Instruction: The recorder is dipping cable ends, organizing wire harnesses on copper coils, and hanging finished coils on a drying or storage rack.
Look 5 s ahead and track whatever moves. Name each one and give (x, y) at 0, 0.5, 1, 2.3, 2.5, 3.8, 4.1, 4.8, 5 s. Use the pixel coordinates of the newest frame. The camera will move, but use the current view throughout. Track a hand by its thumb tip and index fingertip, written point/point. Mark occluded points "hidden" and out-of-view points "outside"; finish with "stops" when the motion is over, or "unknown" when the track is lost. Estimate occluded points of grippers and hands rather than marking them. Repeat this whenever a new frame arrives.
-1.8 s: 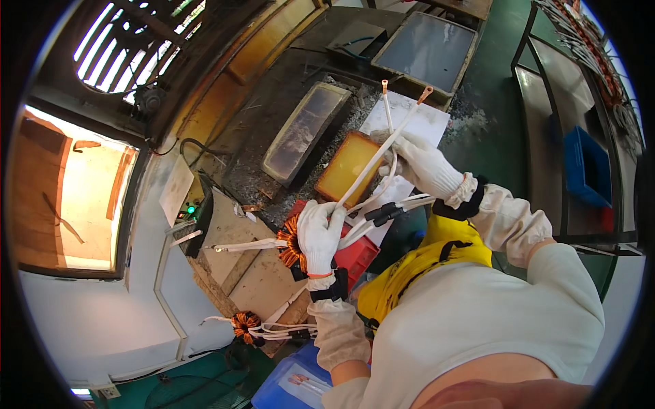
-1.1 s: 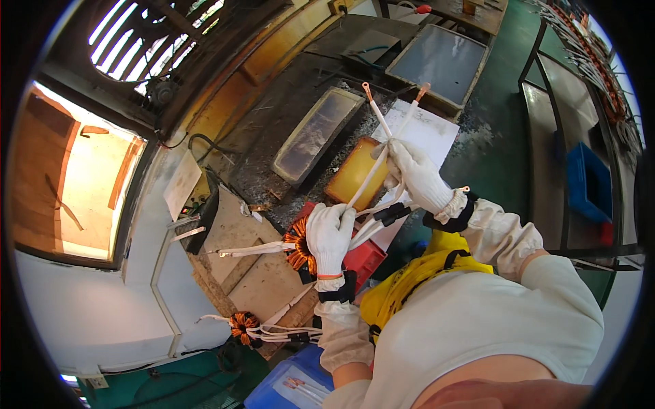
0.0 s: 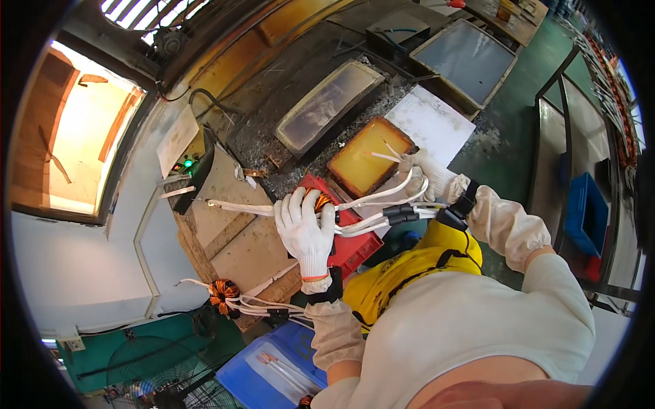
right hand: (403, 156)/(410, 166) (405, 160)/(407, 167) (377, 117)/(383, 128) (344, 110)/(351, 113) (345, 111)/(351, 114) (345, 110)/(351, 113) (346, 111)/(350, 114) (355, 108)/(359, 112) (356, 107)/(361, 113)

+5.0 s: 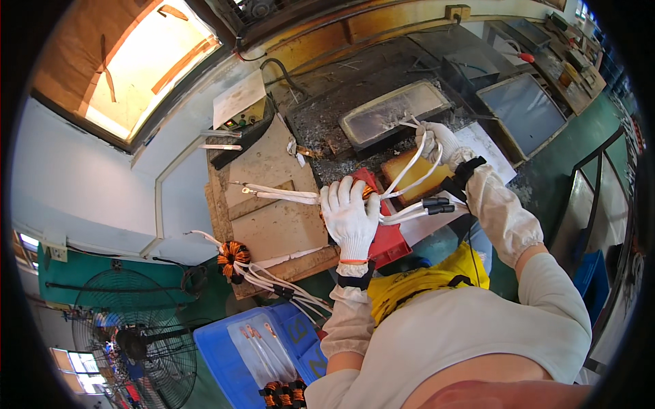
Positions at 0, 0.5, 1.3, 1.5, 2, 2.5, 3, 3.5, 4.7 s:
copper toroid coil with white cables: (359, 201) (358, 202) (348, 211) (349, 209) (351, 206) (350, 211) (349, 212) (348, 207) (355, 201)
left hand: (374, 196)/(362, 184) (371, 195)/(360, 183) (325, 172)/(322, 158) (323, 168)/(317, 153) (317, 168)/(322, 159) (319, 175)/(317, 164) (306, 172)/(315, 158) stops
right hand: (420, 123)/(424, 129) (400, 104)/(394, 115) (306, 152)/(314, 155) (305, 157)/(311, 154) (304, 160)/(305, 165) (295, 176)/(299, 167) (301, 172)/(297, 146) (442, 155)/(426, 148) (471, 193)/(452, 190)

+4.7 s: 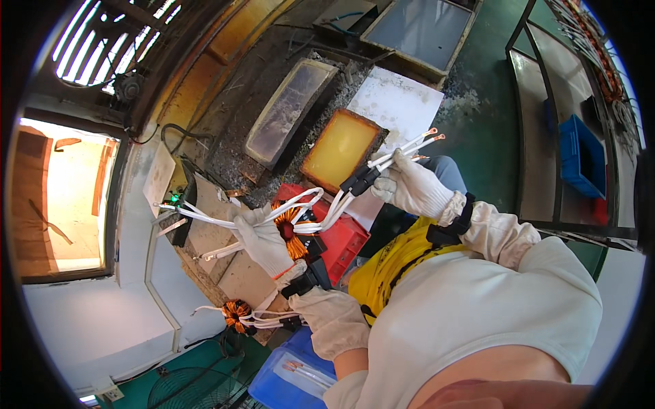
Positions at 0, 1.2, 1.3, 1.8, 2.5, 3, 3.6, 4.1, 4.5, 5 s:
right hand: (399, 150)/(377, 159) (345, 125)/(340, 145) (346, 124)/(342, 144) (343, 143)/(347, 155) (346, 145)/(349, 156) (346, 147)/(349, 157) (328, 130)/(329, 148) (294, 139)/(293, 153) (287, 142)/(285, 153) (290, 141)/(288, 152)

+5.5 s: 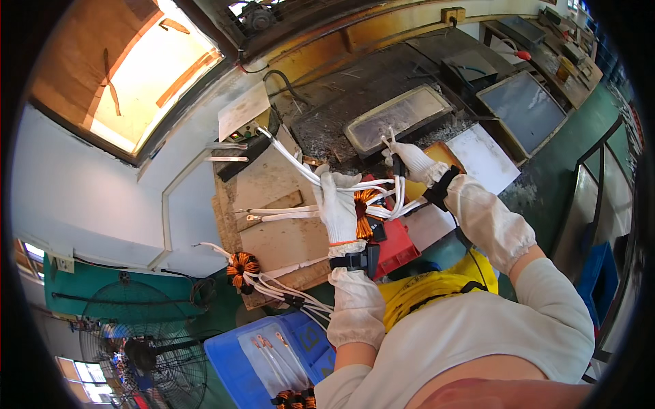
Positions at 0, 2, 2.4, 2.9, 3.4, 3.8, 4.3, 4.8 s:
left hand: (327, 177)/(326, 165) (327, 176)/(329, 165) (328, 175)/(330, 165) (327, 174)/(331, 166) (326, 175)/(329, 166) (329, 175)/(330, 167) (337, 176)/(338, 167) (347, 175)/(341, 166)
right hand: (390, 145)/(384, 150) (390, 144)/(385, 152) (391, 142)/(385, 150) (390, 138)/(385, 148) (388, 136)/(383, 148) (378, 138)/(372, 143) (342, 159)/(344, 160) (342, 160)/(346, 160)

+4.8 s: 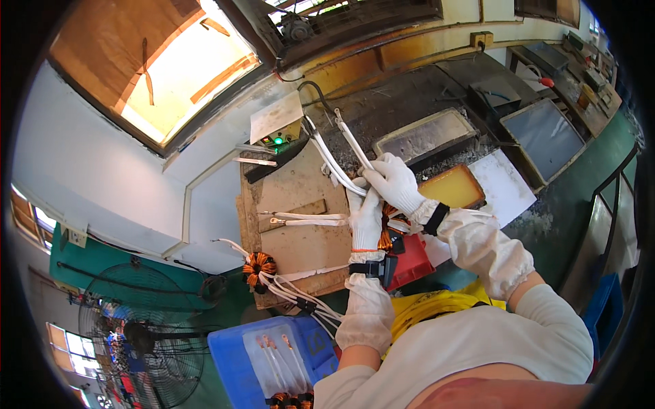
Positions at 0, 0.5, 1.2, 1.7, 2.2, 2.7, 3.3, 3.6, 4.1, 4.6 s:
left hand: (373, 188)/(367, 179) (382, 189)/(370, 173) (379, 188)/(377, 173) (379, 189)/(376, 174) (376, 190)/(373, 175) (373, 188)/(381, 180) (373, 190)/(373, 179) stops
right hand: (369, 173)/(372, 174) (370, 174)/(370, 166) (374, 173)/(374, 168) (376, 173)/(374, 162) (362, 186)/(361, 156) (394, 235)/(386, 218) (448, 250)/(440, 248) (459, 232)/(450, 230) (457, 213)/(451, 217) (468, 204)/(457, 207)

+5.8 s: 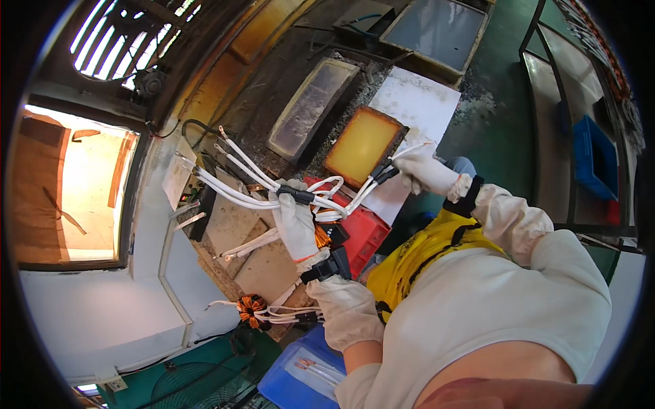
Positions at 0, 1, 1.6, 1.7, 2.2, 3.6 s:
right hand: (399, 166)/(400, 175) (376, 130)/(382, 144) (361, 126)/(361, 135) (350, 129)/(341, 136) (314, 145)/(309, 156) (317, 148)/(315, 157)

